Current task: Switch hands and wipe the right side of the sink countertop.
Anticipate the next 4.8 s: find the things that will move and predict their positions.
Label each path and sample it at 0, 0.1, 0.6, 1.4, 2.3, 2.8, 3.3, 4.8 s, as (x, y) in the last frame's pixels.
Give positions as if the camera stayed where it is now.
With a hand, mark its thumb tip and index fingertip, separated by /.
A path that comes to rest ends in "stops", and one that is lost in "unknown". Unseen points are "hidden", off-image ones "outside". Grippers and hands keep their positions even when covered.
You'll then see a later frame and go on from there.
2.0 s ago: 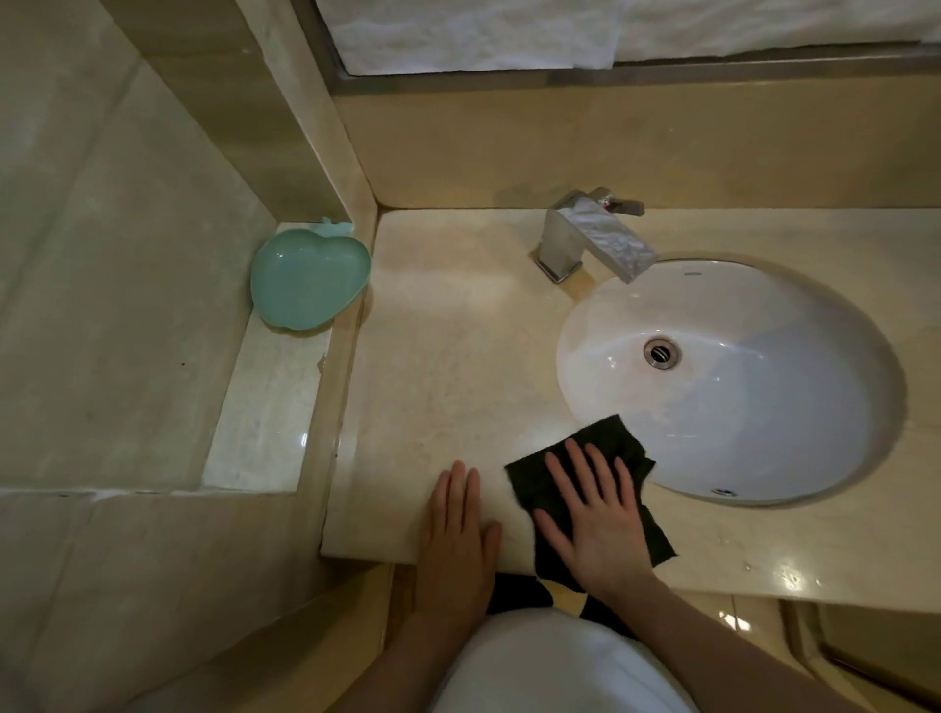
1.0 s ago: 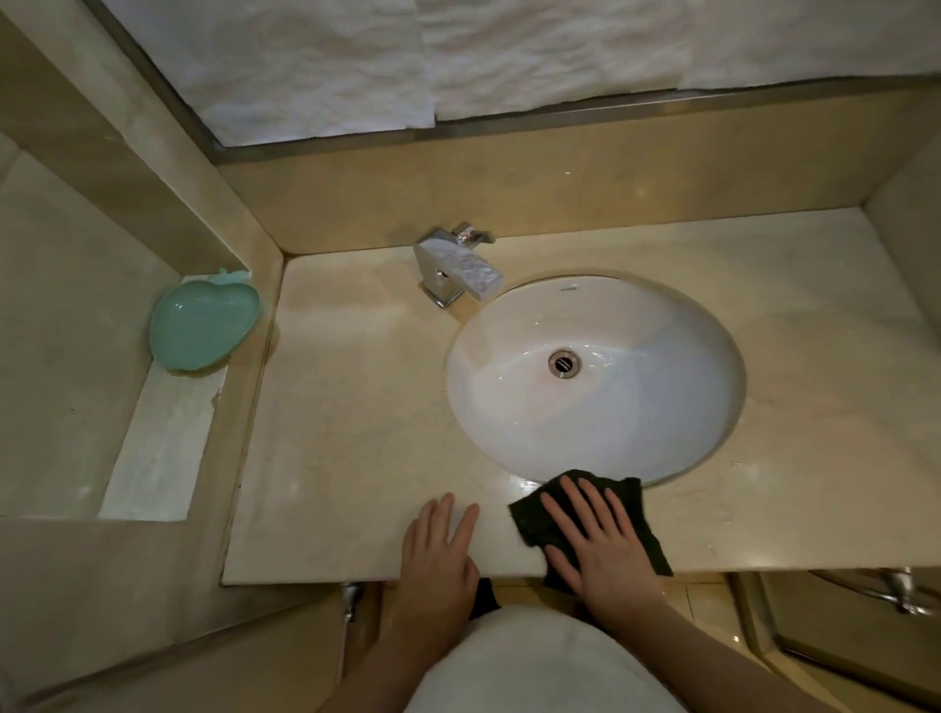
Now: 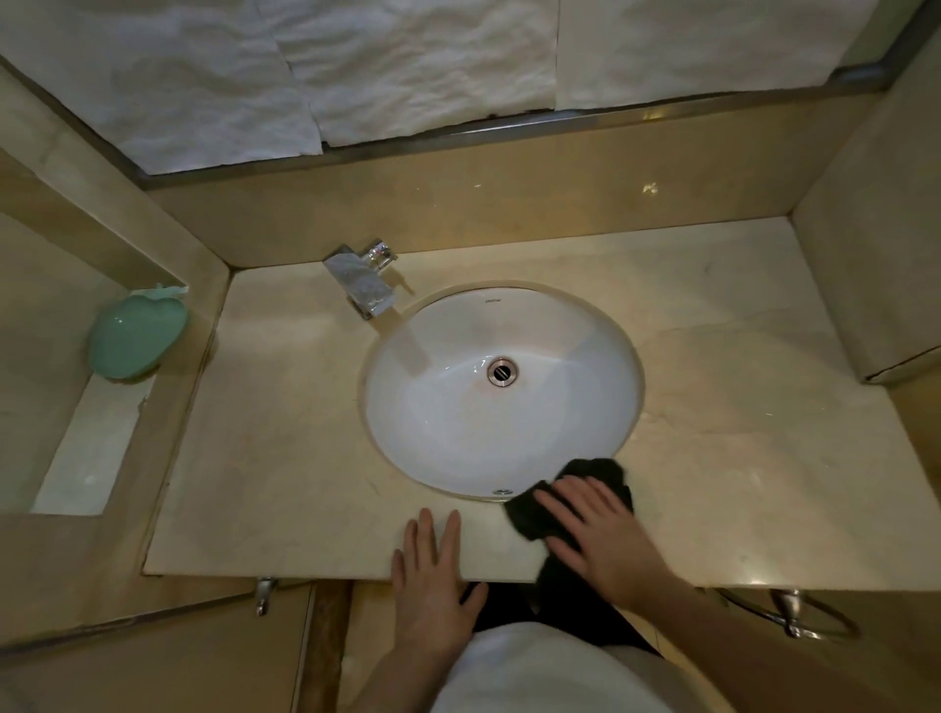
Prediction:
dark green cleaning cloth: (570, 515) (609, 501) (502, 539) (761, 516) (779, 482) (767, 509) (811, 460) (695, 512)
left hand: (486, 570)/(451, 505) (478, 569)/(449, 506) (451, 615)/(437, 536) (577, 540)/(579, 483) (620, 528)/(574, 481) (638, 524)/(575, 481) (629, 528)/(574, 479) (611, 525)/(570, 473)
right hand: (549, 537)/(541, 493) (585, 524)/(580, 481) (445, 555)/(456, 510) (746, 532)/(735, 486) (738, 471)/(738, 429) (711, 511)/(715, 468) (769, 454)/(759, 408) (679, 541)/(655, 489)

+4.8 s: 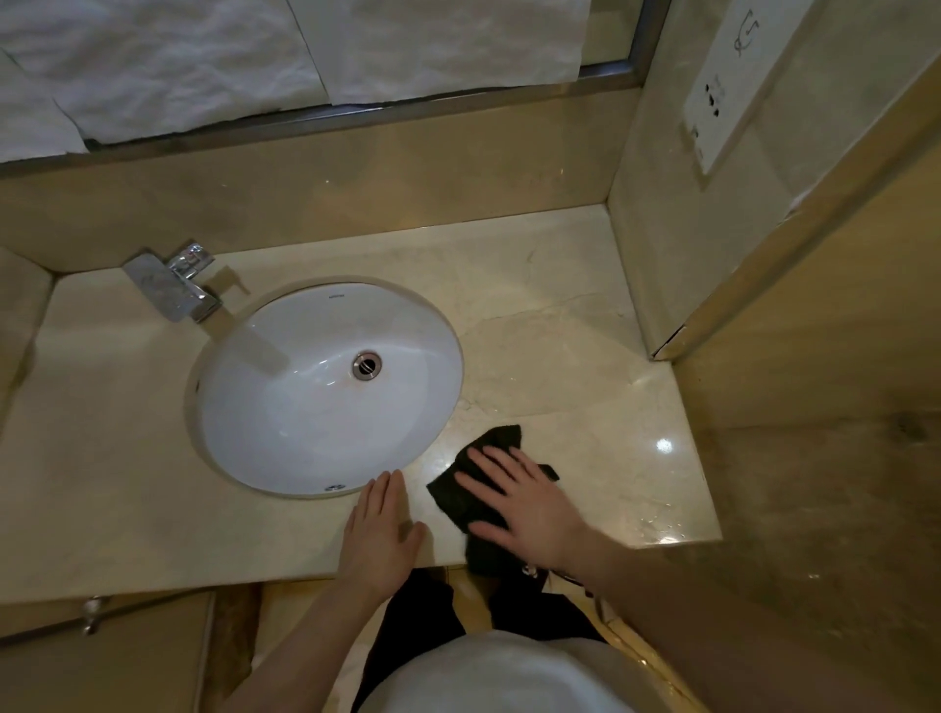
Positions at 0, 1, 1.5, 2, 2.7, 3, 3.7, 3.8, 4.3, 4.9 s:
dark green cleaning cloth: (493, 492) (532, 366) (442, 458) (523, 430) (572, 305) (485, 350) (469, 275) (460, 303) (565, 245) (567, 265)
left hand: (418, 512)/(386, 465) (404, 521)/(382, 466) (402, 525)/(384, 464) (423, 455)/(425, 449) (423, 390)/(445, 405) (430, 384)/(447, 399) stops
right hand: (473, 522)/(461, 474) (514, 371)/(521, 343) (430, 461)/(432, 441) (502, 445)/(516, 403) (555, 310)/(577, 291) (470, 362)/(472, 334) (451, 281)/(461, 259) (443, 314)/(446, 288) (536, 245)/(564, 226) (551, 270)/(565, 255)

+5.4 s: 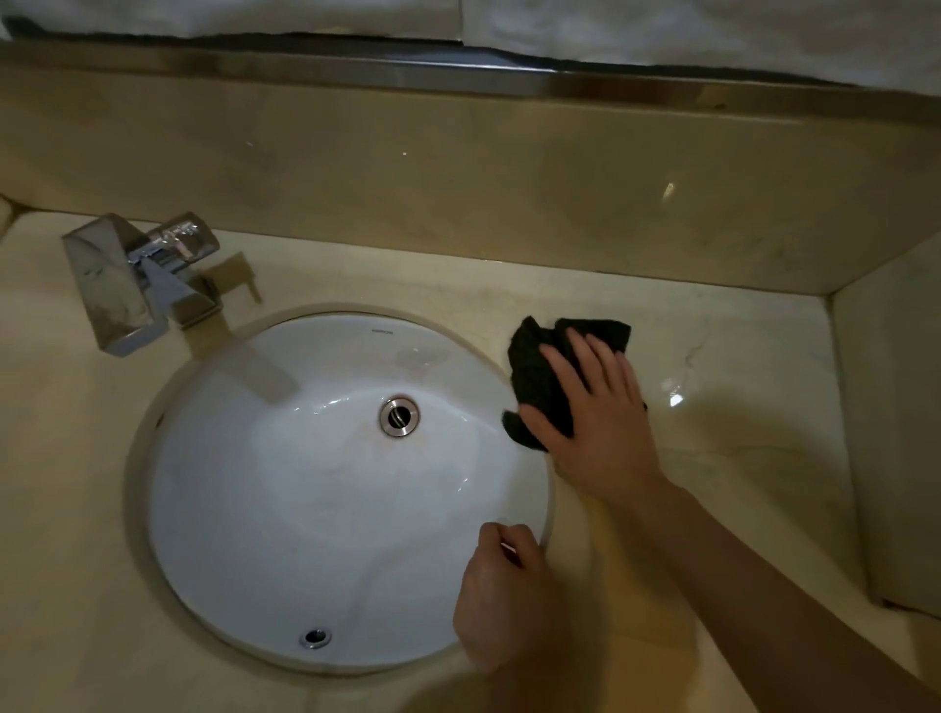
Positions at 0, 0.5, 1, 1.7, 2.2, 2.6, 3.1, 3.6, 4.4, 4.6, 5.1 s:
dark green cleaning cloth: (565, 379) (570, 368) (514, 321) (465, 300) (290, 288) (334, 261) (240, 391) (262, 300) (199, 332) (101, 416) (102, 399)
left hand: (497, 525)/(514, 552) (331, 587)/(345, 569) (214, 571)/(236, 535) (157, 497)/(157, 450) (142, 492)/(161, 453) (144, 492)/(165, 464) (144, 493)/(163, 470) (149, 493)/(166, 469) (16, 454)/(43, 422) outside/(27, 400) (4, 428)/(31, 399)
right hand: (529, 403)/(547, 352) (510, 397)/(564, 332) (463, 353)/(509, 288) (421, 329)/(463, 274) (271, 307)/(276, 283) (327, 264)/(311, 229) (232, 397)/(211, 375) (255, 310)/(266, 268) (188, 350)/(213, 332) (102, 429)/(105, 408) (103, 400)/(110, 370)

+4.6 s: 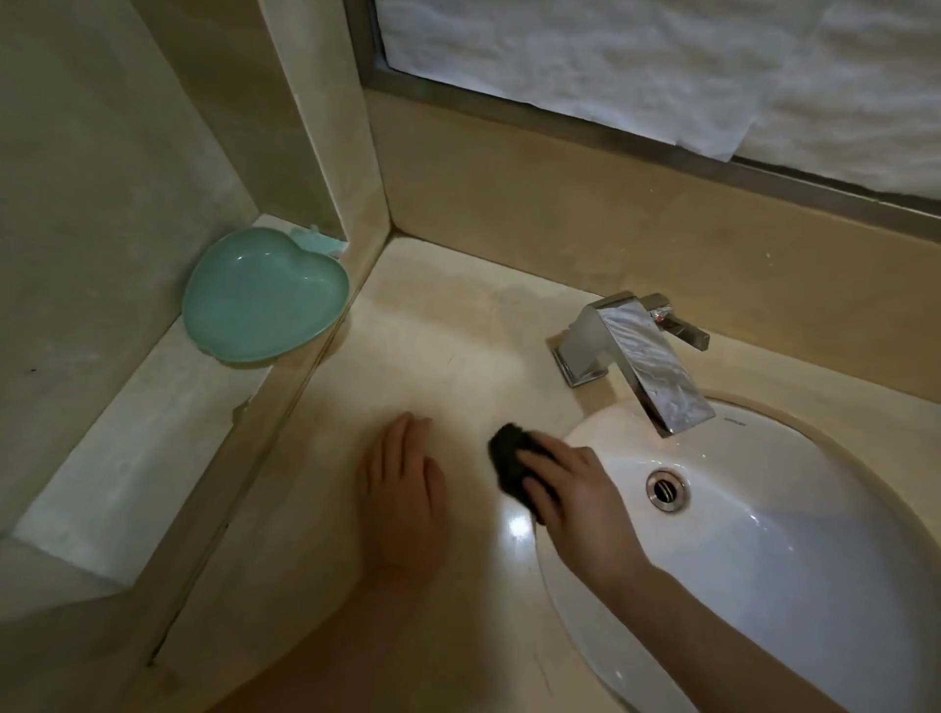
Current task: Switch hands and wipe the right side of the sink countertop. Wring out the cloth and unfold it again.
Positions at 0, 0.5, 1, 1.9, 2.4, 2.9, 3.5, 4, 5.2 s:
dark green cleaning cloth: (522, 465) (509, 444) (512, 478) (855, 702) outside outside outside outside outside
left hand: (422, 460)/(419, 426) (422, 456)/(420, 426) (423, 453)/(420, 426) (813, 580)/(862, 630) outside outside outside outside outside
right hand: (532, 480)/(518, 456) (514, 446)/(513, 416) (537, 476)/(530, 447) (871, 706)/(912, 638) outside outside outside outside outside

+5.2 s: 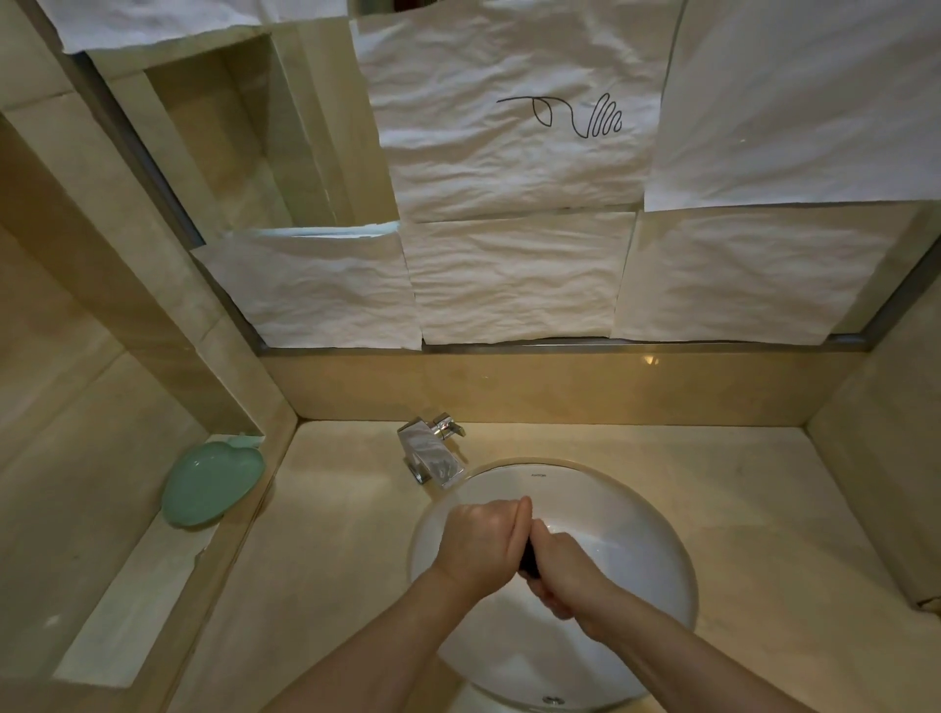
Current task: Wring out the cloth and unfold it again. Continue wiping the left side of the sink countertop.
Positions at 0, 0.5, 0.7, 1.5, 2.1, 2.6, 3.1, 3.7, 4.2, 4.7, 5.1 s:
dark green cleaning cloth: (529, 559) (515, 517) (514, 551) (536, 525) (480, 548) (337, 600) (278, 625) (311, 578) (336, 469) (352, 534) (341, 470)
left hand: (518, 500)/(508, 535) (503, 485)/(504, 513) (520, 519)/(536, 542) (526, 467)/(507, 500) (494, 529)/(496, 534) (312, 560)/(331, 564) (261, 608)/(265, 593) (333, 554)/(324, 522) (342, 448)/(329, 431) (369, 526)/(378, 495) (355, 451)/(340, 434)
right hand: (529, 519)/(535, 565) (513, 517)/(500, 485) (505, 565)/(492, 528) (529, 493)/(536, 537) (491, 511)/(497, 536) (353, 591)/(339, 570) (297, 586)/(298, 592) (377, 545)/(398, 548) (380, 547)/(412, 546) (394, 564)/(417, 559) (382, 549)/(413, 548)

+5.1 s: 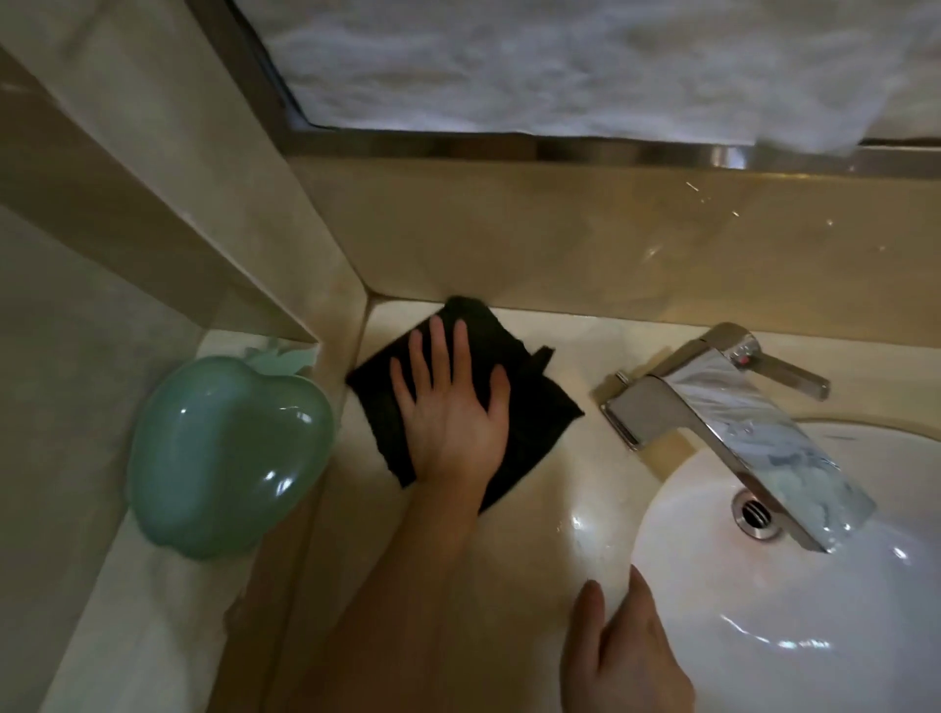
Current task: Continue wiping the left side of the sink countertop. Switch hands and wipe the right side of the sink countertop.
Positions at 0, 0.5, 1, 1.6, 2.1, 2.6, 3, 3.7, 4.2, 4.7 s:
dark green cleaning cloth: (462, 403) (571, 557) (594, 519) outside (588, 699) outside outside outside outside outside
left hand: (489, 371)/(451, 331) (648, 583)/(627, 495) (645, 527)/(672, 466) outside/(333, 673) (651, 692)/(593, 599) outside outside outside outside outside
right hand: (588, 591)/(611, 556) (633, 667)/(654, 595) outside outside outside outside outside outside outside outside

